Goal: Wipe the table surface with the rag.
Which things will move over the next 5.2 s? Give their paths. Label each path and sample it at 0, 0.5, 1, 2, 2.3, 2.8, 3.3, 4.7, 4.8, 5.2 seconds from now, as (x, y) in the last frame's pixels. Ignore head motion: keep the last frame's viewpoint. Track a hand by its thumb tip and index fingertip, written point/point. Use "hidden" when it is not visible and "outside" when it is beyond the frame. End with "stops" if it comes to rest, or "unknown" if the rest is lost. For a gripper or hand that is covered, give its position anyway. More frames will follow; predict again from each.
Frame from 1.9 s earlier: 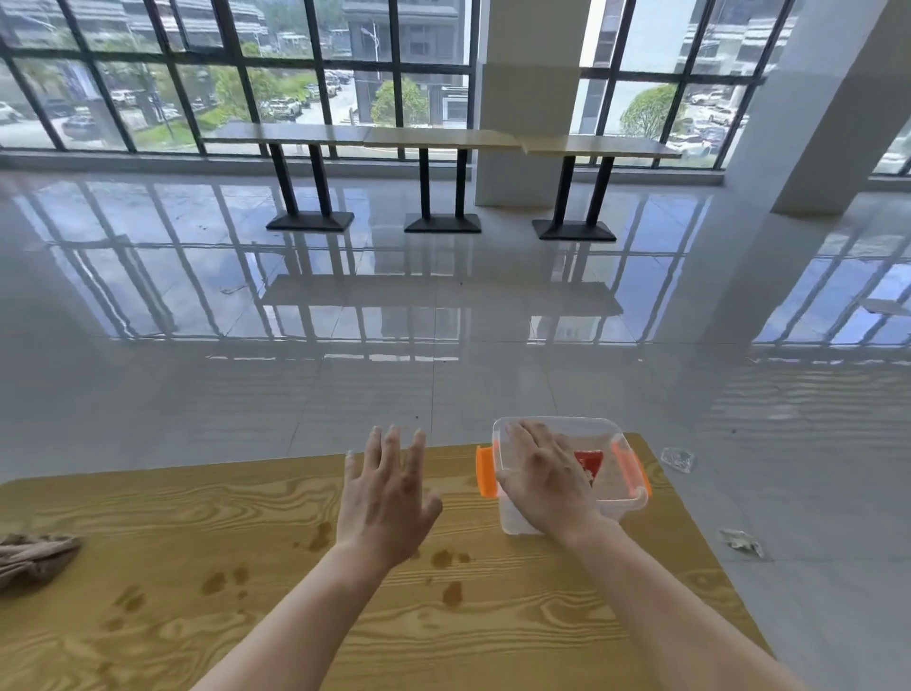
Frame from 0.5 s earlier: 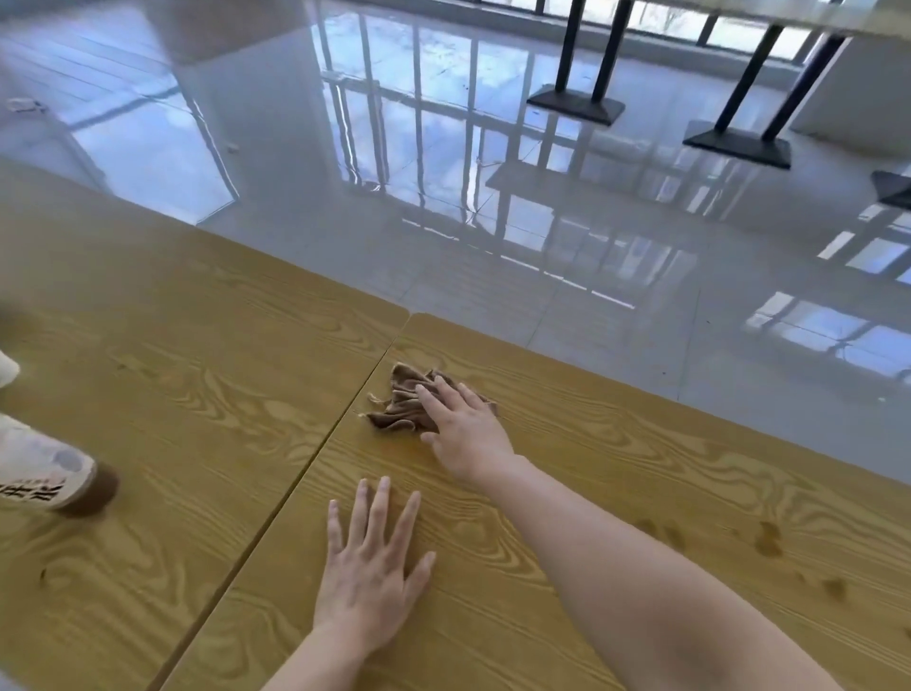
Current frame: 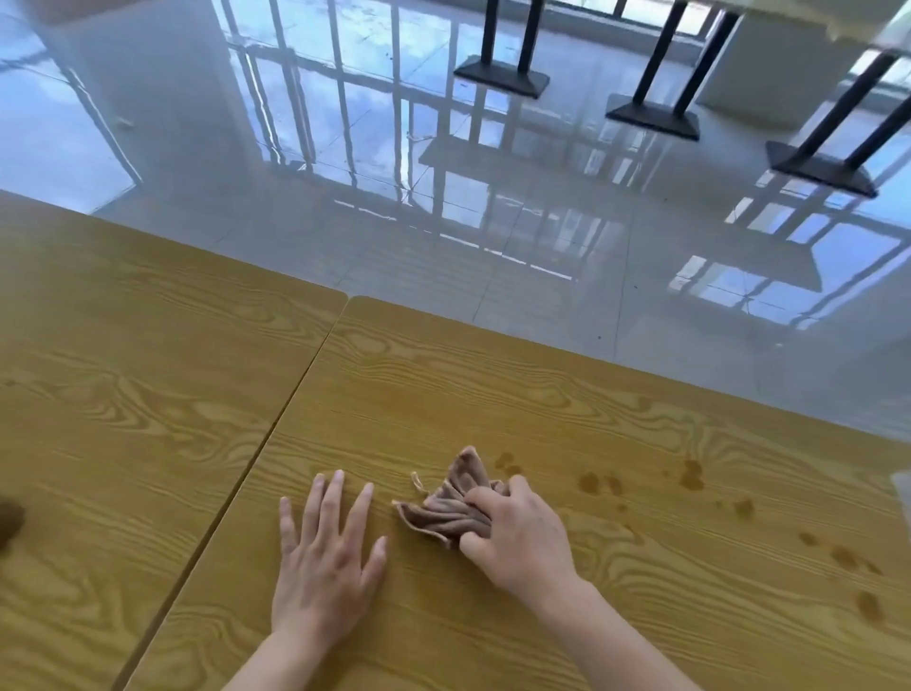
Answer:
brown rag: (455, 504) (584, 605) (659, 531) (588, 504) (603, 480) (542, 470) (499, 491) outside outside outside
left hand: (384, 541)/(366, 495) (457, 551)/(441, 499) (519, 571)/(493, 509) (509, 563)/(493, 507) (481, 545)/(465, 487) (460, 547)/(436, 484) (447, 546)/(429, 490) (683, 573)/(660, 509) stops
right hand: (469, 539)/(469, 511) (574, 617)/(572, 561) (631, 536)/(642, 493) (562, 516)/(567, 467) (574, 481)/(589, 442) (527, 481)/(540, 436) (483, 512)/(488, 458) outside/(893, 644) outside (910, 614)/outside

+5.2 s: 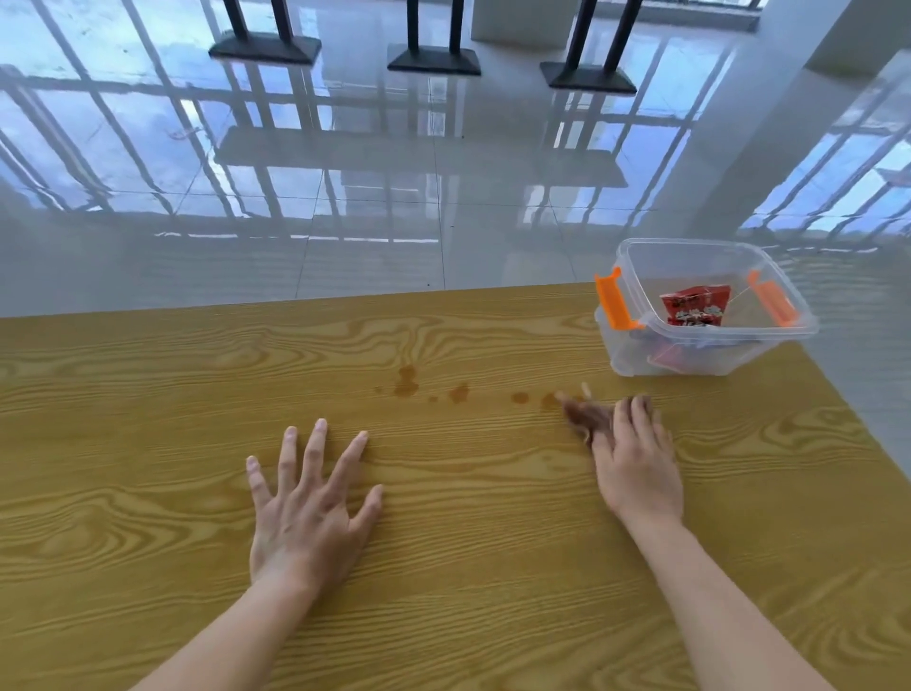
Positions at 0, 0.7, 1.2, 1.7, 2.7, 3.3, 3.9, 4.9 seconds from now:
brown rag: (601, 417) (494, 459) (465, 478) (449, 473) (542, 403) (474, 350) (392, 441) (355, 420)
left hand: (379, 486)/(359, 432) (378, 486)/(359, 432) (381, 488)/(362, 434) (381, 490)/(362, 435) (381, 485)/(360, 430) (328, 469)/(299, 411) (332, 472)/(302, 421) (288, 469)/(280, 422)
right hand: (604, 429)/(626, 401) (503, 485)/(506, 434) (475, 505)/(471, 448) (463, 493)/(461, 440) (546, 410)/(559, 379) (467, 359)/(485, 328) (403, 465)/(406, 413) (355, 437)/(357, 390)

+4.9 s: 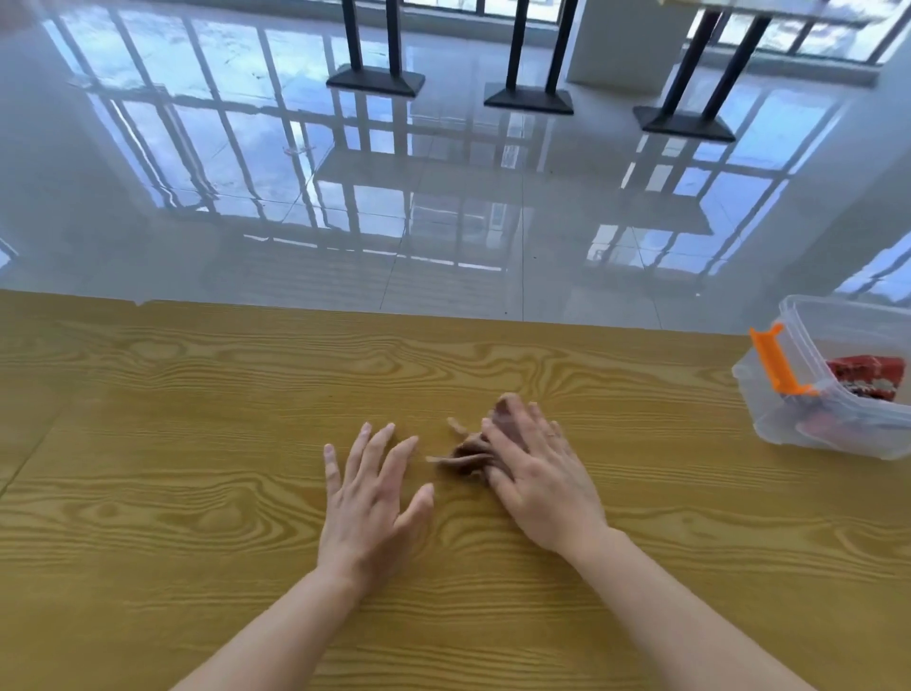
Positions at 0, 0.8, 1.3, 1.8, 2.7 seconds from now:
brown rag: (487, 443) (396, 380) (456, 421) (294, 488) (156, 404)
left hand: (431, 483)/(418, 433) (225, 498)/(224, 450) (235, 506)/(231, 452) (243, 538)/(237, 464) (124, 396)/(149, 351)
right hand: (488, 461)/(490, 413) (393, 392)/(408, 362) (455, 438)/(469, 404) (316, 529)/(329, 461) (186, 402)/(161, 370)

